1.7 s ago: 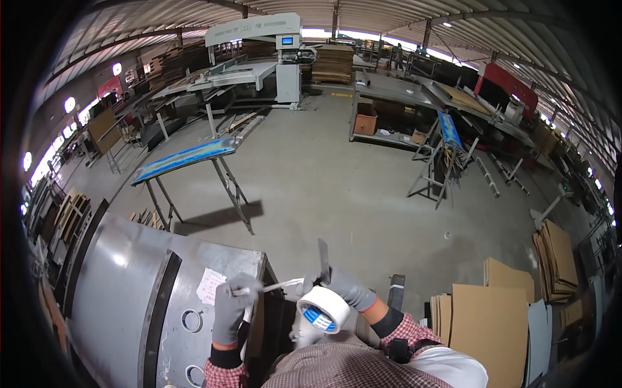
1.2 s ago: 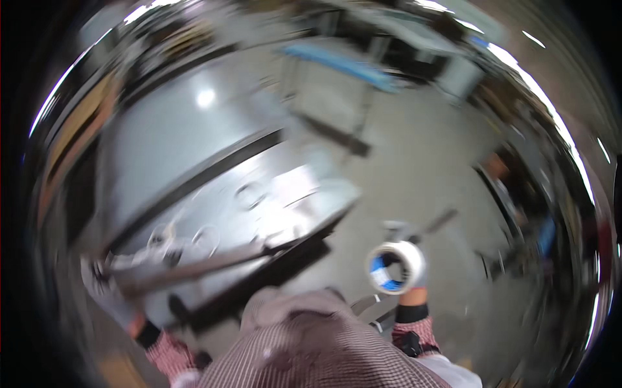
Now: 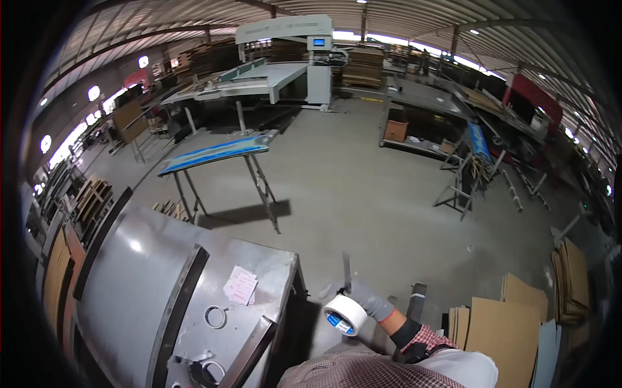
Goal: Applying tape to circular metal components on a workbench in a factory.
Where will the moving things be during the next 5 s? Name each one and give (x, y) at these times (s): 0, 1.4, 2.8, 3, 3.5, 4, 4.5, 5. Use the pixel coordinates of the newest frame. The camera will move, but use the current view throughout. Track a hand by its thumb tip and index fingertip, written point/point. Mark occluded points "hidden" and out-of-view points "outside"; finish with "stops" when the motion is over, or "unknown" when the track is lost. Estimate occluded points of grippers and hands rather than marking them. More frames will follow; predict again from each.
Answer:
white tape roll with blue core: (344, 315) (337, 294) (330, 309) (325, 309) (319, 321) (315, 323) (298, 319) (311, 324)
flat dark knife: (347, 274) (370, 269) (337, 283) (328, 295) (324, 295) (319, 294) (327, 324) (325, 300)
scrap strip of white tape: hidden hidden (310, 331) (306, 330) (301, 333) (292, 331) (284, 329) (277, 327)
left hand: (184, 355)/(181, 355) (328, 324)/(322, 301) (330, 334)/(326, 322) (324, 334)/(321, 324) (320, 335)/(318, 326) (331, 342)/(328, 331) (319, 339)/(314, 330) (329, 345)/(321, 337)
right hand: (330, 302)/(326, 299) (339, 281)/(340, 274) (328, 298)/(321, 300) (324, 317)/(316, 312) (323, 309)/(316, 299) (316, 312)/(310, 302) (350, 319)/(338, 317) (349, 304)/(343, 301)

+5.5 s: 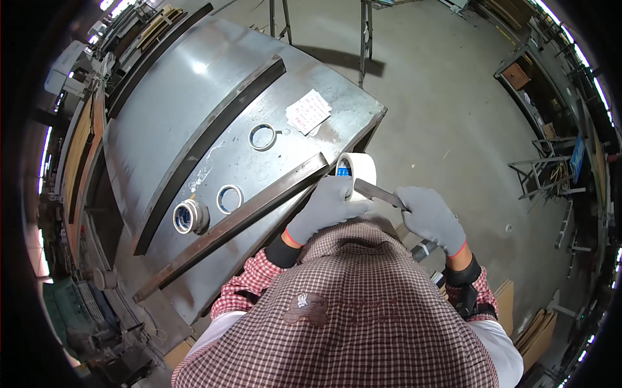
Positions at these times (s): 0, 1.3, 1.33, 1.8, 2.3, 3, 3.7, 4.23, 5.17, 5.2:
white tape roll with blue core: (356, 175) (347, 180) (349, 181) (343, 186) (347, 185) (353, 186) (339, 170) (333, 173) (345, 188) (346, 188)
flat dark knife: (383, 195) (435, 159) (428, 161) (355, 171) (397, 157) (369, 149) (376, 194) (376, 187) (382, 142) (382, 140)
left hand: (366, 207)/(364, 196) (366, 207)/(349, 203) (368, 207)/(350, 203) (364, 210)/(355, 205) (364, 215)/(353, 205) (365, 219)/(357, 205) (350, 205)/(349, 194) (345, 205)/(342, 194) (352, 220)/(349, 204) (353, 221)/(349, 206)
right hand: (407, 210)/(402, 205) (406, 180)/(402, 167) (402, 181)/(399, 165) (371, 191)/(363, 153) (380, 177)/(378, 146) (375, 174)/(370, 139) (397, 204)/(386, 196) (399, 191)/(393, 188) (359, 176)/(361, 163) (361, 173)/(365, 163)

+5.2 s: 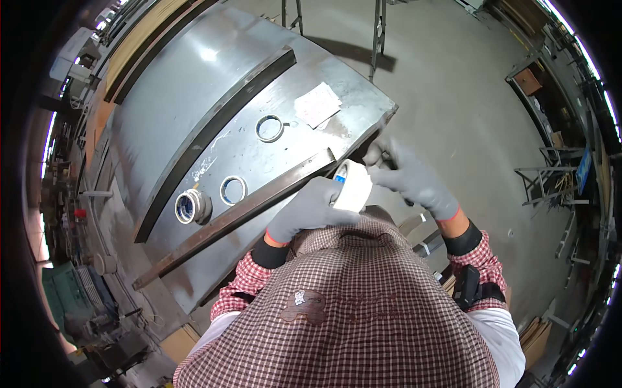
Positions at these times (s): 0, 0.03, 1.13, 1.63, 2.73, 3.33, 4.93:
white tape roll with blue core: (352, 186) (353, 187) (183, 209) (172, 212) (172, 212) (172, 212) hidden
flat dark knife: (393, 142) (394, 140) (278, 170) hidden (264, 149) (264, 149) hidden
scrap strip of white tape: hidden hidden (165, 239) (286, 145) outside outside hidden
left hand: (357, 220)/(356, 203) (358, 221)/(355, 205) (205, 207)/(194, 210) (274, 129)/(276, 116) outside (277, 11)/(265, 25) (204, 32)/(204, 32)
right hand: (368, 175)/(371, 163) (370, 173)/(374, 162) (280, 169)/(280, 163) (292, 164)/(285, 159) outside outside (213, 9)/(201, 8)

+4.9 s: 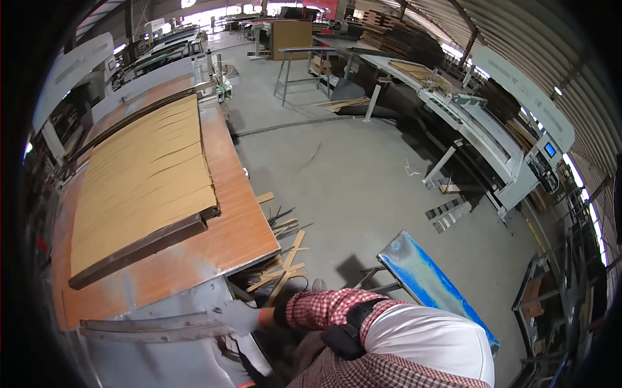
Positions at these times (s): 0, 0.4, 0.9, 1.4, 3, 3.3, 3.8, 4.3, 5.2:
bundle of long square metal tubes: (160, 328) (234, 298) (296, 150) (310, 84) (240, 42) (233, 40) (240, 40) (240, 50) (236, 34)
thin dark metal bar: hidden hidden hidden hidden (156, 80) (156, 82) (170, 60) (198, 53) (181, 53)
pale tape-wrapped bar: hidden hidden hidden hidden hidden (132, 131) (132, 131) (132, 131) (137, 111)
left hand: (220, 348)/(217, 335) (205, 289)/(207, 266) (310, 96)/(317, 89) (330, 56)/(337, 54) (261, 56)/(252, 57) (269, 50)/(263, 51) (266, 54)/(262, 51) (244, 56)/(237, 54) (267, 47)/(260, 46)
right hand: (238, 336)/(211, 310) (341, 264)/(304, 252) (382, 164)/(373, 149) (384, 131)/(377, 132) (172, 118)/(165, 123) (161, 119)/(158, 122) (168, 87)/(171, 86) (209, 61)/(209, 62) (174, 116)/(164, 120)

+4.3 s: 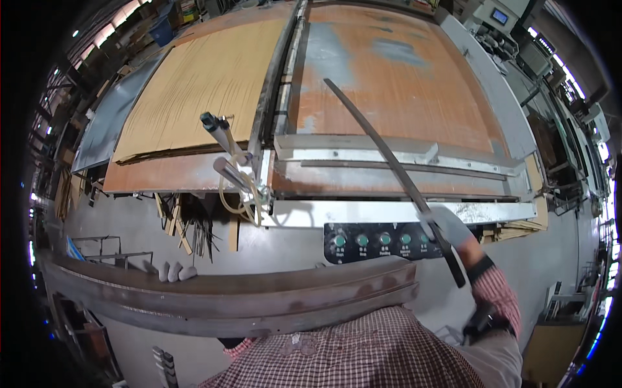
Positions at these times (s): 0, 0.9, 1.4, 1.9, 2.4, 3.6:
bundle of long square metal tubes: (204, 304) (222, 355) (309, 282) (344, 235) (352, 209) (399, 294)
thin dark metal bar: (398, 170) (374, 92) (374, 92) (374, 92) (433, 140) (483, 170)
pale tape-wrapped bar: (289, 73) (298, 63) (334, 37) (503, 96) (516, 108) (516, 108)
left hand: (152, 275)/(149, 259) (173, 353)/(182, 348) (158, 277)/(168, 268) (247, 165)/(283, 157) (296, 117)/(335, 125) (342, 312)/(359, 273)
right hand: (425, 226)/(428, 226) (278, 136)/(282, 120) (369, 48)/(360, 45) (499, 136)/(500, 130) (404, 176)/(404, 180) (465, 199)/(463, 194)

